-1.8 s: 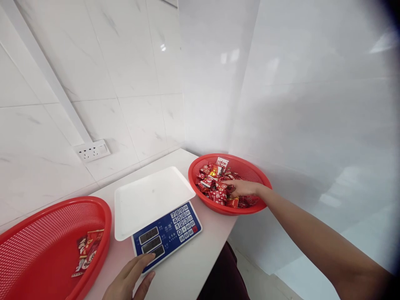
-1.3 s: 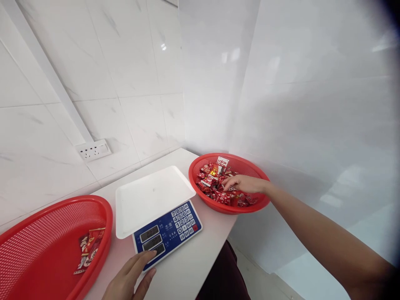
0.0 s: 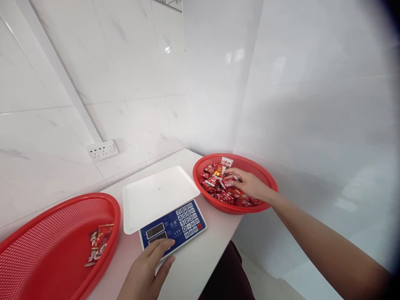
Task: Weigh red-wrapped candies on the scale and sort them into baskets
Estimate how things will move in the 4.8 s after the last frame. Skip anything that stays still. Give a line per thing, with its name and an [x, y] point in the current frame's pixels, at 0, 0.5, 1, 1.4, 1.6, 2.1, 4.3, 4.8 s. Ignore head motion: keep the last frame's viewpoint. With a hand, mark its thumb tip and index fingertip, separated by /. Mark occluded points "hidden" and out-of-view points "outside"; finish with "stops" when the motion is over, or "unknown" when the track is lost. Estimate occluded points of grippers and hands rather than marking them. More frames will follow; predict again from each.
dark red candy with white dotted ends: [227, 182] [195, 236] [190, 241] [189, 244] [190, 248] [190, 249] hidden hidden
left hand: [171, 256]/[175, 243] [192, 232]/[192, 240] [195, 245]/[191, 250] [194, 247]/[188, 254] [193, 246]/[194, 261] [197, 250]/[194, 268] unknown
right hand: [233, 182]/[224, 172] [196, 239]/[186, 219] [193, 241]/[202, 249] [192, 244]/[195, 257] [192, 242]/[192, 278] [193, 245]/[196, 260] [234, 189]/[231, 182] [236, 189]/[235, 185]

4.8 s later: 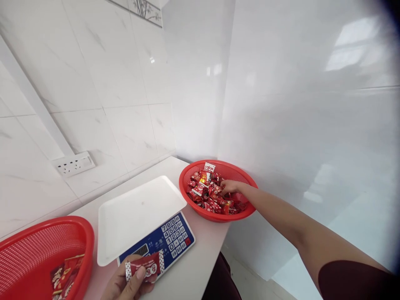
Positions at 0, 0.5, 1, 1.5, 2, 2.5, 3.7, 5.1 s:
dark red candy with white dotted ends: hidden [147, 266] [142, 276] [142, 280] [141, 286] [150, 277] [135, 276] [144, 281]
right hand: [222, 196]/[221, 192] [224, 193]/[221, 189] [216, 184]/[211, 176] [225, 206]/[220, 199] [223, 198]/[222, 196] [217, 187]/[206, 180] [211, 191]/[203, 190] [154, 252]/[168, 268]

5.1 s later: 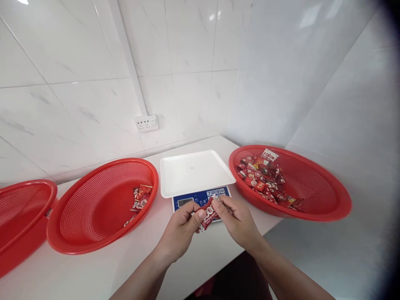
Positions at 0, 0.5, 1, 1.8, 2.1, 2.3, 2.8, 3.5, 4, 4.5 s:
dark red candy with white dotted ends: [209, 213] [216, 216] [220, 215] [189, 180] stops
red candy packet with white and gold print: hidden hidden hidden hidden hidden hidden [266, 175] [215, 210] [217, 214] [217, 213]
left hand: [204, 208]/[202, 222] [208, 204]/[206, 225] [214, 204]/[209, 224] [187, 178]/[183, 188] [187, 180]/[180, 172] [201, 188]/[198, 178] [222, 199]/[219, 191] [215, 202]/[213, 212] [222, 207]/[220, 205] [222, 204]/[217, 199]
right hand: [212, 200]/[222, 217] [222, 199]/[226, 221] [226, 203]/[231, 222] [264, 191]/[265, 200] [278, 196]/[273, 186] [282, 190]/[276, 186] [273, 177]/[274, 179] [224, 204]/[218, 213] [229, 209]/[225, 221] [231, 209]/[226, 220]

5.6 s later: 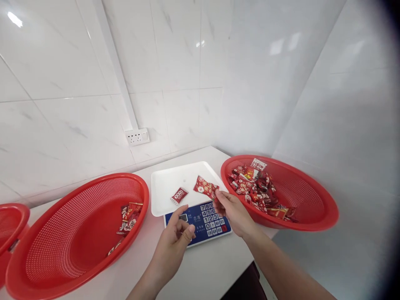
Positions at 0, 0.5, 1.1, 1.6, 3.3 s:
dark red candy with white dotted ends: [179, 196] [179, 196] [186, 186] [188, 183] [188, 183]
left hand: [193, 223]/[188, 206] [183, 211]/[186, 208] [189, 193]/[191, 195] [200, 199]/[200, 197] [230, 272]/[227, 273]
right hand: [216, 190]/[217, 204] [245, 201]/[239, 197] [275, 212]/[263, 206] [277, 209]/[261, 199] [298, 202]/[290, 208]

